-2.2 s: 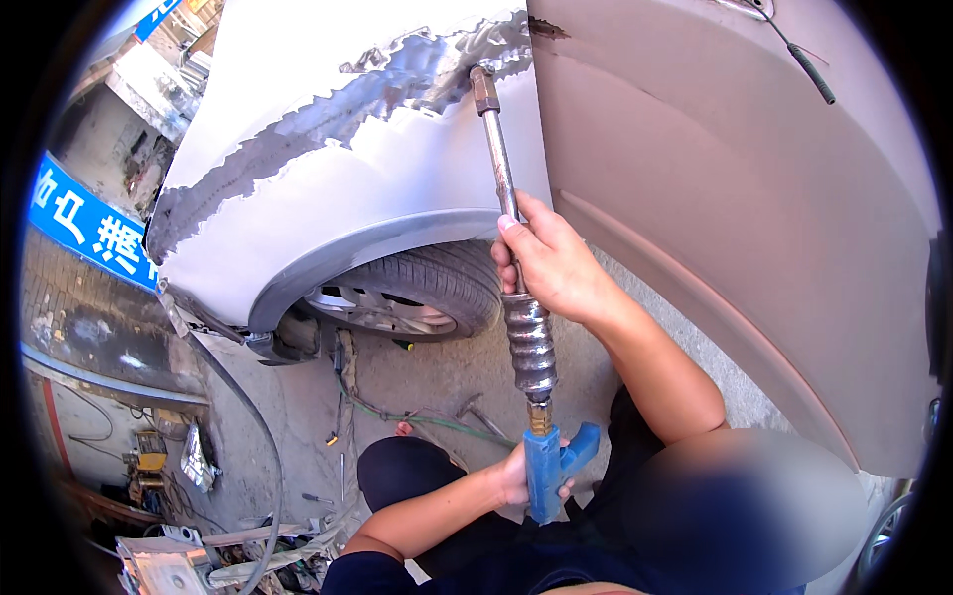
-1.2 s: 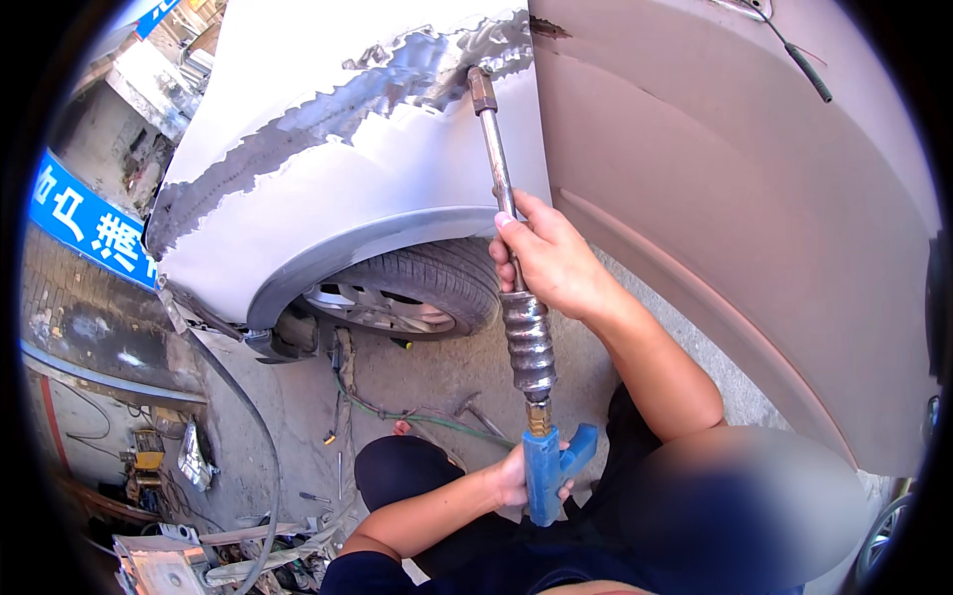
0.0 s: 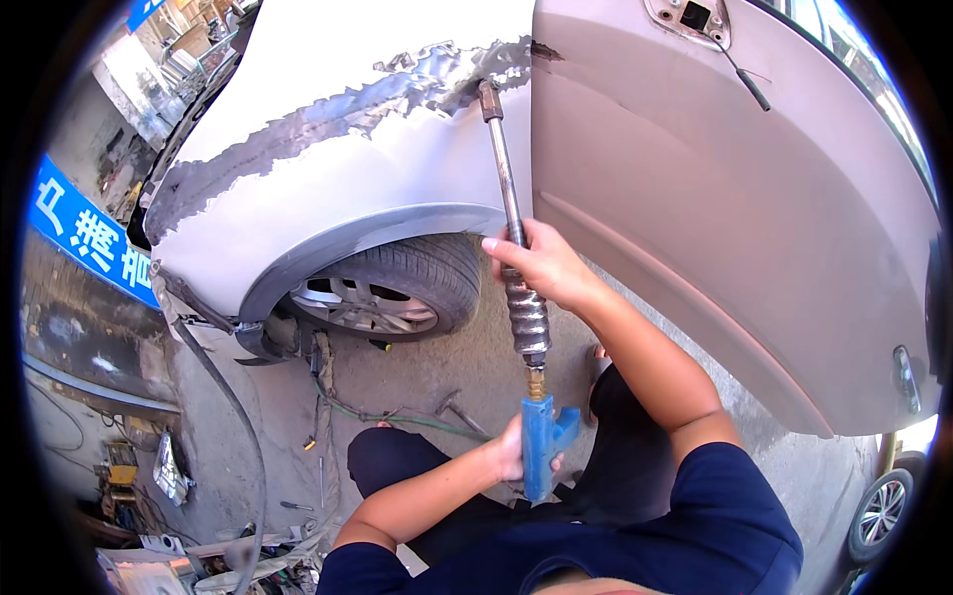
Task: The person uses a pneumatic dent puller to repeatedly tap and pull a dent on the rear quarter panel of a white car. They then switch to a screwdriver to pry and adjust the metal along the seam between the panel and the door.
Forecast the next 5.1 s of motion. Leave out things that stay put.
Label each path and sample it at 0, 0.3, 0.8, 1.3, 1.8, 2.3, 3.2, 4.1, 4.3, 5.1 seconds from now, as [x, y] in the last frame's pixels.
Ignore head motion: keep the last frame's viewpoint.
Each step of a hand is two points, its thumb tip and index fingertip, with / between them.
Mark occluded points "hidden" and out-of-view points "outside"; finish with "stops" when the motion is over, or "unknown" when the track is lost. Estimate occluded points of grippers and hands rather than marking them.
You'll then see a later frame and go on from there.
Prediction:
slide-hammer dent puller with blue grip: [526, 309] [524, 301] [521, 327] [509, 310] [509, 308] [511, 311] [515, 300] [516, 294] [498, 335] [518, 324]
left hand: [546, 404]/[561, 431] [539, 393]/[553, 417] [532, 423]/[544, 447] [532, 410]/[550, 433] [538, 409]/[556, 432] [540, 409]/[556, 432] [539, 393]/[555, 421] [545, 391]/[562, 414] [532, 410]/[550, 429] [500, 371]/[511, 384]
right hand: [488, 242]/[500, 256] [508, 168]/[512, 214] [516, 221]/[507, 248] [491, 239]/[483, 216] [486, 234]/[480, 213] [487, 234]/[482, 214] [472, 246]/[473, 251] [504, 171]/[508, 210] [463, 225]/[459, 267] [523, 274]/[514, 273]

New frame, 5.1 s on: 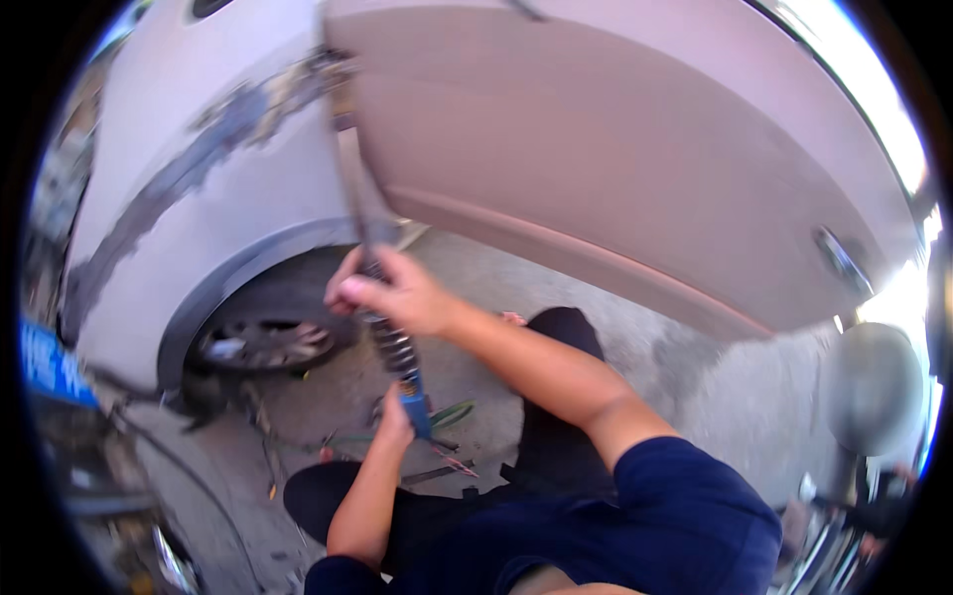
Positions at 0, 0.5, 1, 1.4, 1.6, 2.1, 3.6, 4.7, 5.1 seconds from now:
slide-hammer dent puller with blue grip: [387, 330] [385, 313] [383, 306] [387, 307] [391, 308] [392, 310] [392, 297] [378, 300] [379, 299]
left hand: [400, 377]/[415, 386] [429, 386]/[449, 398] [431, 381]/[454, 396] [447, 387]/[466, 407] [452, 391]/[475, 409] [453, 393]/[477, 409] [451, 380]/[481, 403] [432, 387]/[457, 409] [428, 386]/[454, 409]
right hand: [345, 287]/[343, 288] [347, 266]/[343, 219] [339, 249]/[346, 209] [341, 245]/[344, 204] [342, 245]/[345, 202] [342, 243]/[347, 197] [338, 271]/[343, 269] [331, 183]/[340, 229] [316, 198]/[330, 230]

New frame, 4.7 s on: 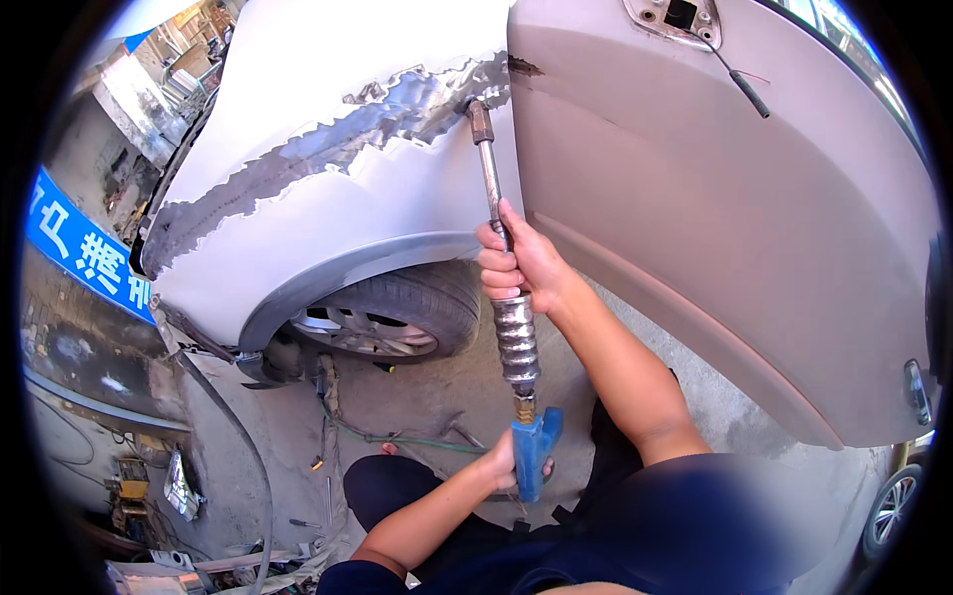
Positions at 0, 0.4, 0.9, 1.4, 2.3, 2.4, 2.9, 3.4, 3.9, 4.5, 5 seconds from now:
slide-hammer dent puller with blue grip: [514, 324] [516, 324] [518, 326] [549, 354] [525, 333] [525, 334] [525, 334] [529, 333] [529, 335] [535, 319] [535, 332]
left hand: [532, 417]/[548, 444] [529, 416]/[546, 443] [529, 414]/[550, 436] [537, 421]/[551, 443] [554, 423]/[568, 444] [554, 423]/[568, 444] [552, 425]/[568, 446] [558, 429]/[572, 450] [560, 422]/[576, 448] [557, 408]/[572, 429] [555, 414]/[570, 437]
right hand: [503, 199]/[503, 248] [484, 209]/[490, 245] [491, 205]/[493, 238] [537, 324]/[539, 272] [509, 309]/[512, 244] [509, 308]/[512, 243] [507, 306]/[512, 240] [510, 303]/[512, 240] [510, 300]/[512, 238] [493, 268]/[499, 268] [504, 278]/[508, 283]

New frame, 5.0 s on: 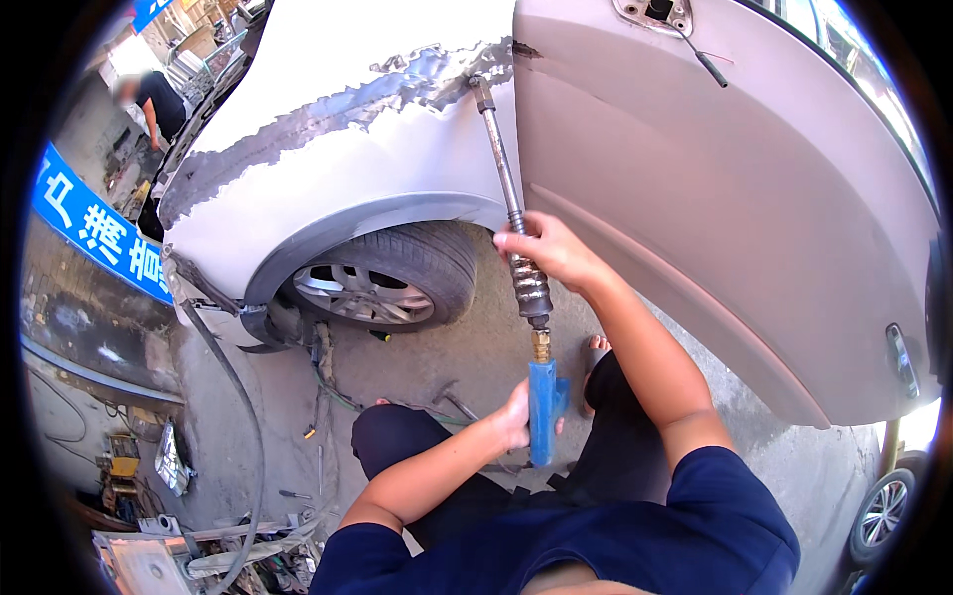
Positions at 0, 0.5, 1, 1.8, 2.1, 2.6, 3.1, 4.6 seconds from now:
left hand: [546, 368]/[559, 391] [537, 367]/[557, 390] [540, 385]/[557, 402] [550, 383]/[560, 399] [554, 376]/[565, 397] [557, 379]/[570, 400] [568, 382]/[580, 406] [560, 374]/[585, 399]
right hand: [502, 226]/[506, 235] [502, 164]/[506, 200] [510, 175]/[515, 205] [517, 217]/[516, 180] [518, 209]/[519, 176] [517, 207]/[517, 175] [520, 206]/[516, 176] [527, 180]/[519, 200]

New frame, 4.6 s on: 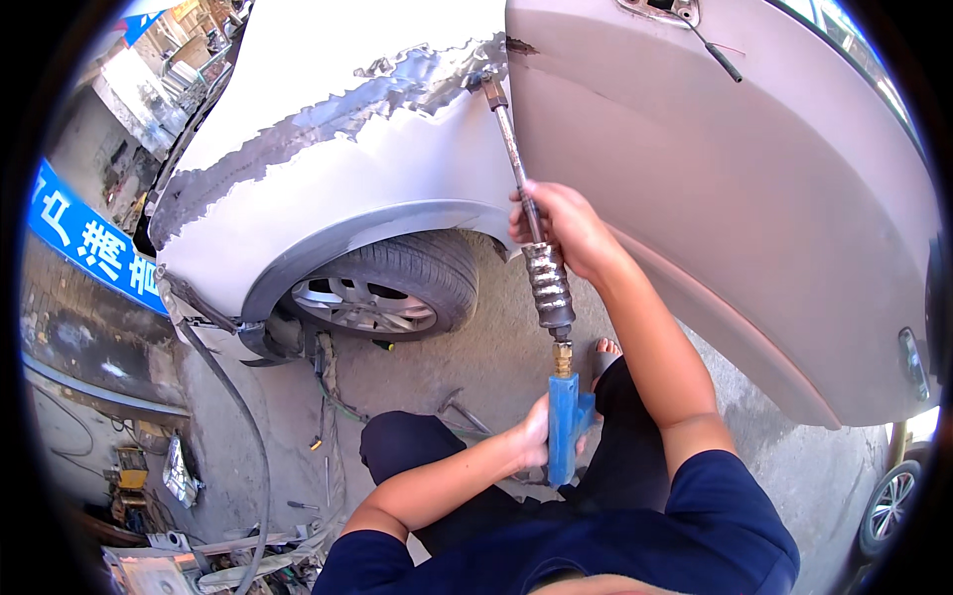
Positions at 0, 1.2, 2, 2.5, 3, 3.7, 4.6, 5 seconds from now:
slide-hammer dent puller with blue grip: [548, 286] [495, 319] [529, 324] [543, 313] [539, 319] [541, 330] [520, 363] [516, 396]
left hand: [567, 385]/[594, 411] [524, 403]/[538, 413] [536, 413]/[551, 429] [546, 405]/[558, 419] [545, 403]/[556, 415] [554, 409]/[561, 420] [525, 413]/[539, 426] [529, 421]/[544, 438]
right hand: [527, 185]/[519, 207] [478, 315]/[475, 296] [505, 296]/[518, 315] [517, 288]/[540, 305] [516, 288]/[543, 305] [515, 291]/[540, 311] [484, 332]/[505, 354] [496, 365]/[511, 377]

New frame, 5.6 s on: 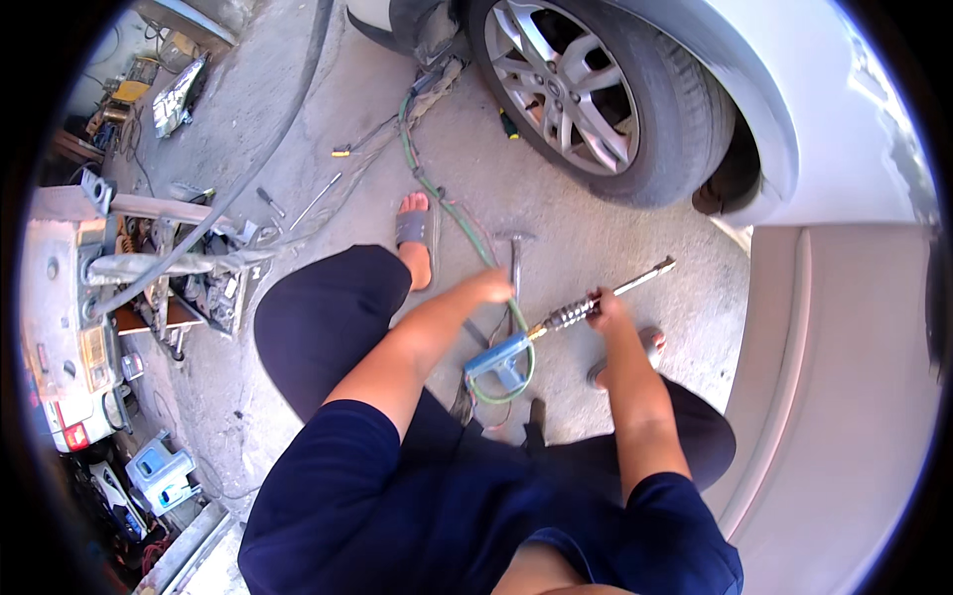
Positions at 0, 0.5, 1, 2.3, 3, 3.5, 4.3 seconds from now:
slide-hammer dent puller with blue grip: [572, 312] [556, 290] [556, 290] [556, 290] [556, 290] [556, 290] hidden
screwdriver with green and yellow handle: [506, 119] [506, 119] [493, 135] [667, 275] [582, 269] [554, 221] hidden
left hand: [516, 286]/[502, 276] [511, 145]/[501, 136] [501, 166]/[497, 167] [508, 117]/[497, 101] [377, 256]/[378, 262] [369, 381]/[367, 382] [413, 457]/[417, 459]
right hand: [597, 286]/[594, 292] [579, 298]/[583, 305] [596, 315]/[603, 323] [656, 299]/[665, 302] [576, 281]/[591, 286] [583, 298]/[584, 297] [612, 306]/[608, 311]

